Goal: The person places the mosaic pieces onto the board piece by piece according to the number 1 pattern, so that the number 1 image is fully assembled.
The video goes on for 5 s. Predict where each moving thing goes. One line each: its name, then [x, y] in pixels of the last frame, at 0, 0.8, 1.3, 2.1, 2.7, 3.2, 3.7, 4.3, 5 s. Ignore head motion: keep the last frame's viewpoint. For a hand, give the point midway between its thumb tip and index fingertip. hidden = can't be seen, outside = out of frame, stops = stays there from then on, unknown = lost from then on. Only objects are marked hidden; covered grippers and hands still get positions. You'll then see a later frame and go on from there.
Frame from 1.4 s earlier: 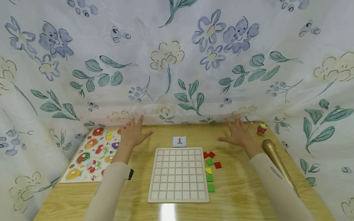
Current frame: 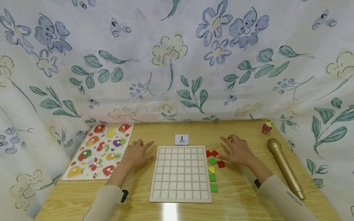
left hand: [151, 149] [154, 154] stops
right hand: [215, 146] [211, 158] [210, 167] [211, 171] [212, 171] [211, 172] [209, 170] [210, 172] [212, 170]

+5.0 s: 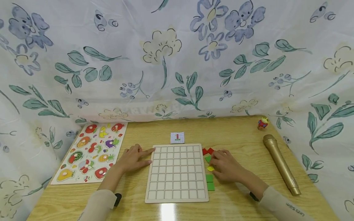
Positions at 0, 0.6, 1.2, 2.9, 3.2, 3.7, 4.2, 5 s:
yellow mosaic tile: [211, 169] [212, 168] [211, 168] [211, 170] [212, 170] [213, 171] [212, 172] [199, 159]
right hand: [208, 169] [209, 169] [208, 171] [207, 170] [208, 172] [210, 169] [211, 173] [198, 160]

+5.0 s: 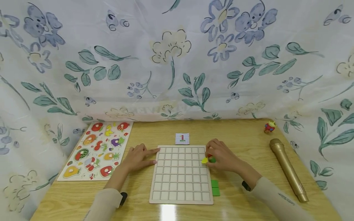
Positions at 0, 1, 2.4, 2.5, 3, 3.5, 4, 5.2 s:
yellow mosaic tile: [205, 161] [184, 156] [177, 155] stops
right hand: [204, 162] [183, 157] [175, 155] [174, 155] [174, 156] [183, 148] [197, 149] [213, 154]

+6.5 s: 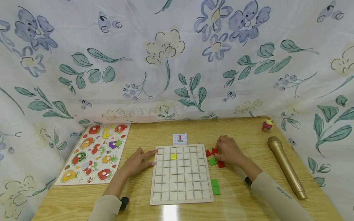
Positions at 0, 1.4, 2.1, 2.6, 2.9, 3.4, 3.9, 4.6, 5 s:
red square mosaic tile: [215, 151] [208, 151] [200, 153] [192, 155] [189, 155] [183, 156] [180, 156] stops
right hand: [212, 154] [206, 154] [197, 155] [189, 156] [186, 157] [180, 158] [178, 158] [177, 157] [181, 156]

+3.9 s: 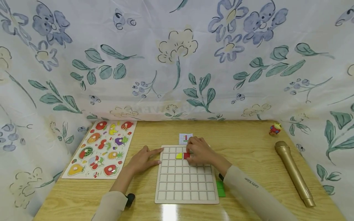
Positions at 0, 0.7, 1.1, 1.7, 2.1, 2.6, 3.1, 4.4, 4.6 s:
red square mosaic tile: [214, 155] [214, 155] [214, 155] [214, 155] [214, 155] [214, 155] [215, 155] [210, 155] [206, 156]
right hand: [184, 157] [183, 157] [187, 156] [210, 158] [212, 155] [210, 155] [211, 156] [207, 156] [203, 158]

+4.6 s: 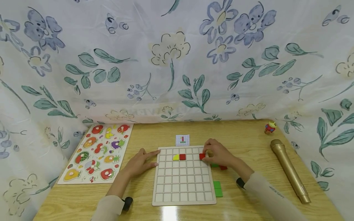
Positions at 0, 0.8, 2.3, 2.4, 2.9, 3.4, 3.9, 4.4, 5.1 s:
red square mosaic tile: [202, 157] [186, 163] [183, 163] stops
right hand: [199, 158] [184, 164] [183, 163] [186, 162] [205, 161] [217, 165] [221, 167] stops

